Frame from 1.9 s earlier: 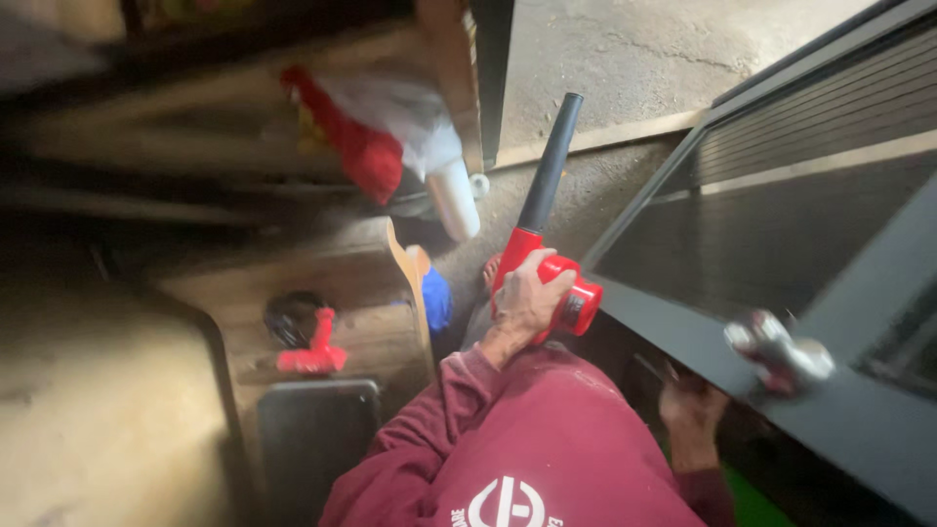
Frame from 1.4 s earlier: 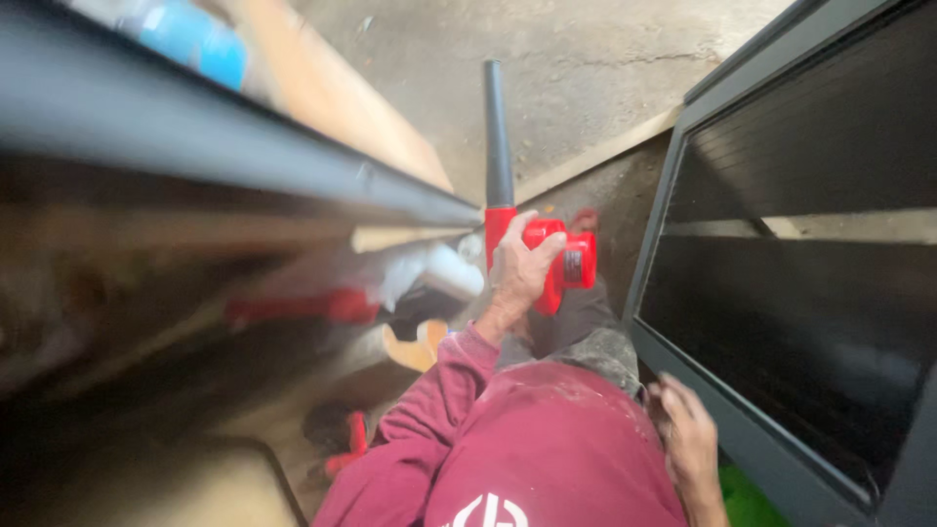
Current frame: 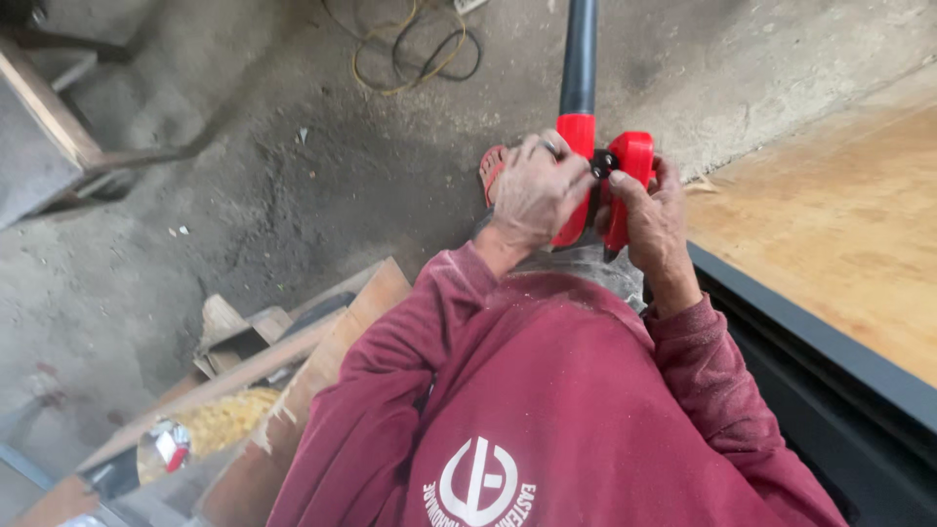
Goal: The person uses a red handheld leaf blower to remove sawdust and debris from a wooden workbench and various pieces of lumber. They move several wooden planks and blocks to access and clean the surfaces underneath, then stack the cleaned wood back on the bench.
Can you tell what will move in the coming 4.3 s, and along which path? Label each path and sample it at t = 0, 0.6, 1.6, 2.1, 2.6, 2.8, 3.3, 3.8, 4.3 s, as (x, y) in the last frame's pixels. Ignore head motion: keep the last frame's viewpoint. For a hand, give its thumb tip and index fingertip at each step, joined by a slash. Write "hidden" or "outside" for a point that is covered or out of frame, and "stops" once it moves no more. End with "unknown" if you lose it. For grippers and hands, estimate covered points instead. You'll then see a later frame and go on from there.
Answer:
red handheld leaf blower: (586, 168) outside (559, 56) outside outside outside outside outside outside
black power cord with plug: (600, 164) outside (562, 30) (508, 160) (403, 56) (478, 122) (615, 7) (543, 89) (491, 119)
left hand: (592, 184)/(585, 169) outside (527, 39)/(531, 31) (446, 117)/(454, 122) (242, 63)/(255, 75) (447, 115)/(380, 119) (622, 61)/(626, 65) (569, 105)/(543, 73) (491, 124)/(474, 158)
right hand: (618, 175)/(632, 158) outside outside outside outside outside outside outside outside

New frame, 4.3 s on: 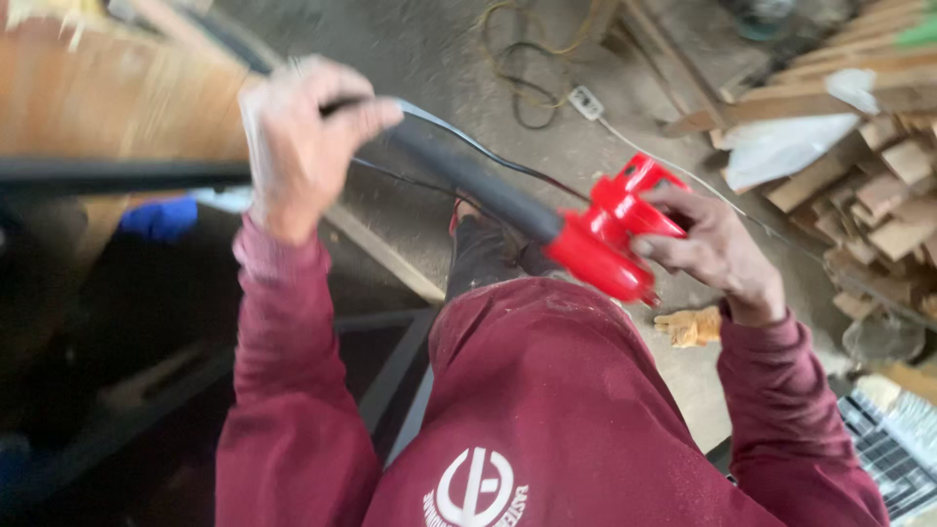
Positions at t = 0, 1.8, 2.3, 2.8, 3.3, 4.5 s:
red handheld leaf blower: (603, 234) (256, 273) (342, 237) (494, 108) (592, 80) (615, 189)
dark gray framed screen door: (366, 373) (270, 452) (321, 322) (368, 201) stops
black power cord with plug: (439, 129) hidden (311, 254) (311, 254) (480, 90) (558, 136)
left hand: (394, 110)/(366, 107) outside unknown
right hand: (643, 243)/(639, 211) (249, 260)/(261, 242) (348, 225)/(362, 208) (533, 103)/(548, 93) (652, 114)/(621, 123) (637, 208)/(622, 211)

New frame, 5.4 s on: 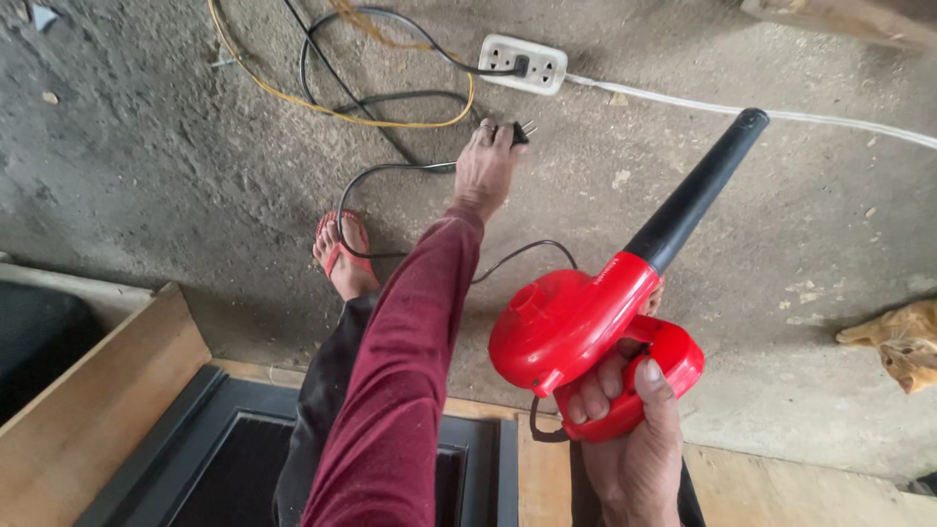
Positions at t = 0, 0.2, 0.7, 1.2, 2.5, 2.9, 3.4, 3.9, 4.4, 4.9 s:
red handheld leaf blower: (593, 319) (608, 317) (629, 314) (631, 312) (615, 425) outside hidden hidden hidden hidden
black power cord with plug: (515, 135) (535, 101) (534, 82) (535, 67) (417, 152) (417, 152) (417, 152) (417, 152) hidden hidden
left hand: (519, 149)/(507, 124) (524, 120)/(517, 81) (528, 97)/(525, 76) (537, 77)/(533, 67) (492, 212)/(479, 198) (288, 414)/(274, 383) outside outside outside outside
right hand: (656, 368)/(623, 348) (677, 365)/(640, 347) (703, 363)/(659, 381) (707, 357)/(667, 362) (688, 478)/(647, 441) outside unknown

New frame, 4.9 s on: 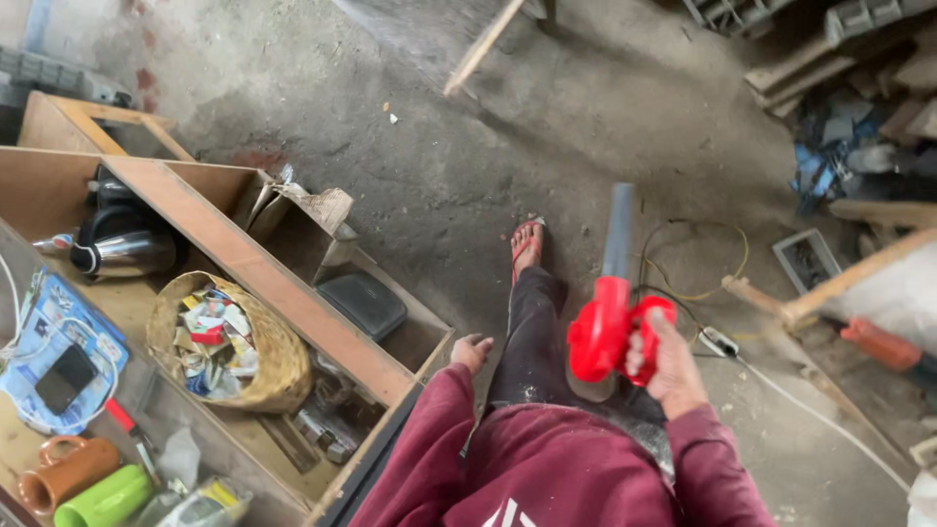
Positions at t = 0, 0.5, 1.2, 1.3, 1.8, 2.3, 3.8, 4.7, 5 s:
red handheld leaf blower: (609, 325) (453, 171) outside outside outside outside outside outside outside
left hand: (498, 333)/(487, 328) (421, 194)/(433, 191) outside outside outside outside outside outside outside
right hand: (657, 308)/(640, 324) (493, 135)/(484, 164) outside outside outside outside outside outside outside

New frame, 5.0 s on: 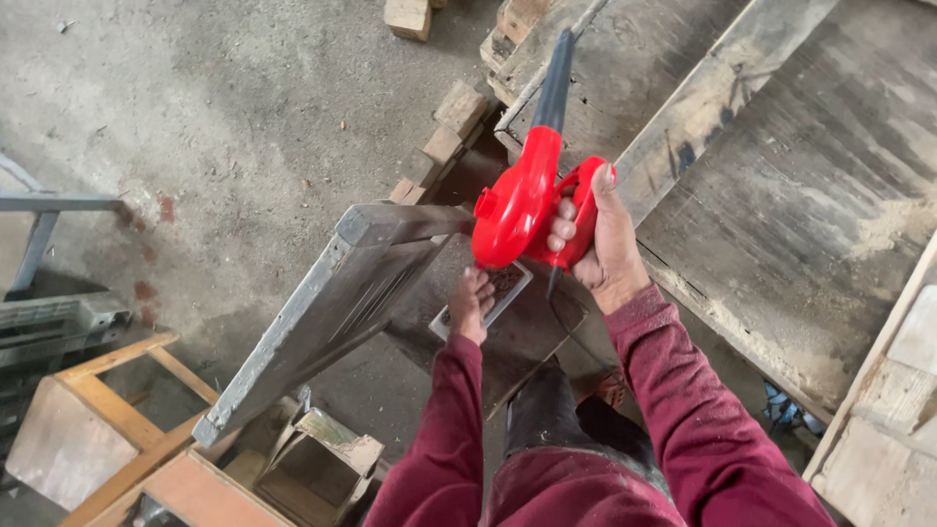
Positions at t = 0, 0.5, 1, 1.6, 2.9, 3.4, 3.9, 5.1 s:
red handheld leaf blower: (527, 198) (590, 310) (772, 398) outside outside outside outside outside
wooden plank with weathered blocks: (896, 373) (896, 373) (896, 373) (896, 373) (920, 335) (887, 298) (798, 314) outside
left hand: (469, 270)/(479, 269) (511, 259)/(519, 254) (618, 258)/(609, 241) (681, 328)/(671, 298) outside (900, 297)/(881, 244) (787, 283)/(783, 277) outside
right hand: (615, 169)/(572, 189) (667, 292)/(635, 325) (867, 440)/(804, 416) outside outside outside outside outside

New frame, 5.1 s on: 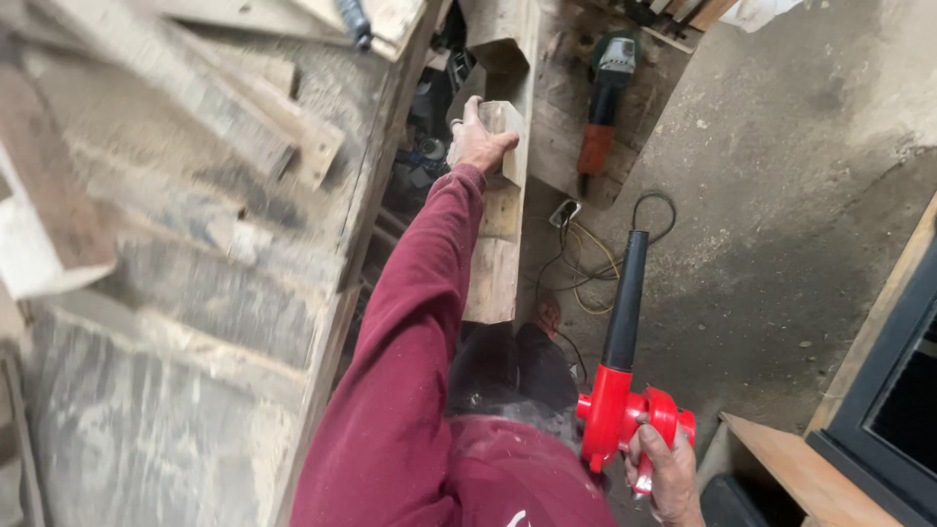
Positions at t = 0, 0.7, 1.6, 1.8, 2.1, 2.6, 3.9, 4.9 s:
red handheld leaf blower: (618, 407) (565, 284) (313, 329) (236, 337) (160, 295) (172, 275) (254, 349) (381, 385)
wooden plank with weathered blocks: (501, 154) (514, 121) (500, 123) stops
wooden plank with pale blocks: (44, 190) (44, 190) (44, 190) (54, 221) (63, 219) (11, 174) (90, 204) (121, 340)
left hand: (514, 141)/(474, 95) (518, 114)/(475, 84) (85, 272)/(48, 287) (16, 257)/(46, 258) (34, 262)/(84, 250) (71, 293)/(119, 274) (104, 195)/outside (80, 378)/(112, 341)
right hand: (646, 426)/(639, 416) (599, 287)/(590, 285) (319, 299)/(338, 302) (224, 302)/(252, 302) (142, 254)/(182, 264) (159, 231)/(207, 248) (245, 337)/(277, 328) (386, 390)/(402, 361)

